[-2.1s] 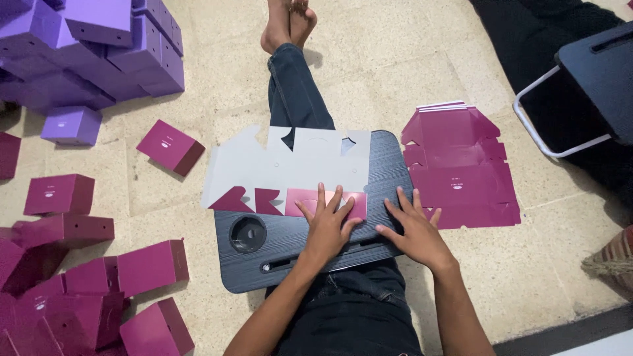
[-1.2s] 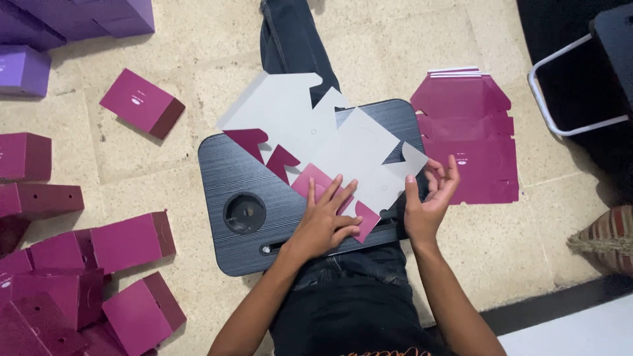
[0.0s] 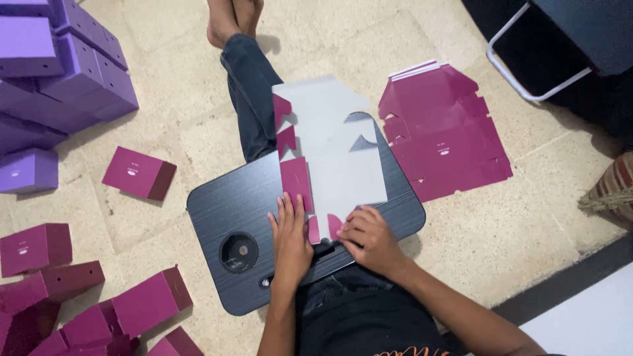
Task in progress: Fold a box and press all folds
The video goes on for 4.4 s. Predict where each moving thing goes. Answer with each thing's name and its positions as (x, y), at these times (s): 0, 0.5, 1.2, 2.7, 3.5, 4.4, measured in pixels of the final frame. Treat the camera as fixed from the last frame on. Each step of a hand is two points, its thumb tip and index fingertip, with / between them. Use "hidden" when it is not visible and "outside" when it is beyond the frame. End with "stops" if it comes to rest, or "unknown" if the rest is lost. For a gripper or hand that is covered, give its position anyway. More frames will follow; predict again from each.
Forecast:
magenta and white cardboard box blank: (329, 158) (326, 155) (301, 133) (300, 149) (307, 159) (309, 156)
left hand: (306, 230)/(300, 195) (336, 231)/(300, 195) (324, 201)/(286, 171) (319, 211)/(285, 180) (319, 221)/(286, 183) (320, 220)/(309, 194)
right hand: (340, 238)/(339, 237) (330, 243)/(332, 239) (329, 238)/(332, 205) (314, 197)/(329, 169) (319, 217)/(338, 166) (304, 189)/(311, 147)

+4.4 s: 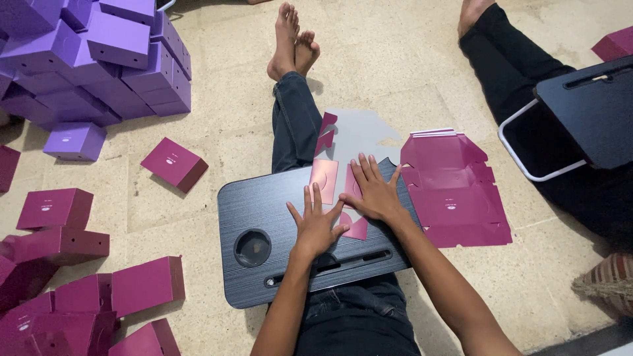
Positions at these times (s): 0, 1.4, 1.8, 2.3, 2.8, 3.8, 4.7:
magenta and white cardboard box blank: (350, 168) (361, 174) (364, 180) (364, 180) (362, 174) (362, 175) (365, 183)
left hand: (350, 226)/(343, 201) (338, 232)/(330, 200) (339, 209)/(329, 188) (346, 206)/(330, 186) (347, 205)/(328, 186) (350, 214)/(330, 194) (353, 219)/(332, 198)
right hand: (339, 196)/(351, 162) (341, 229)/(350, 205) (341, 223)/(346, 204) (350, 214)/(350, 209) (375, 197)/(379, 194) (405, 194)/(424, 175) (368, 214)/(378, 189)

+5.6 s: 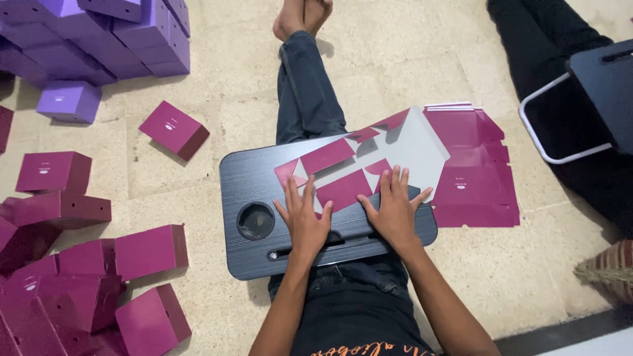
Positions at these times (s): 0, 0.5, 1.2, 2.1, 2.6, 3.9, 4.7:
magenta and white cardboard box blank: (362, 160) (318, 170) (304, 175) (309, 179) stops
left hand: (332, 203)/(313, 176) (287, 199)/(281, 182) (333, 213)/(327, 189) (335, 209)/(331, 193) (350, 203)/(332, 196) (345, 205)/(333, 193) (351, 203)/(334, 195)
right hand: (361, 197)/(384, 172) (323, 212)/(339, 184) (358, 209)/(359, 180) (382, 199)/(378, 188) (376, 186)/(380, 187) (379, 189)/(380, 182) (374, 190)/(379, 180)

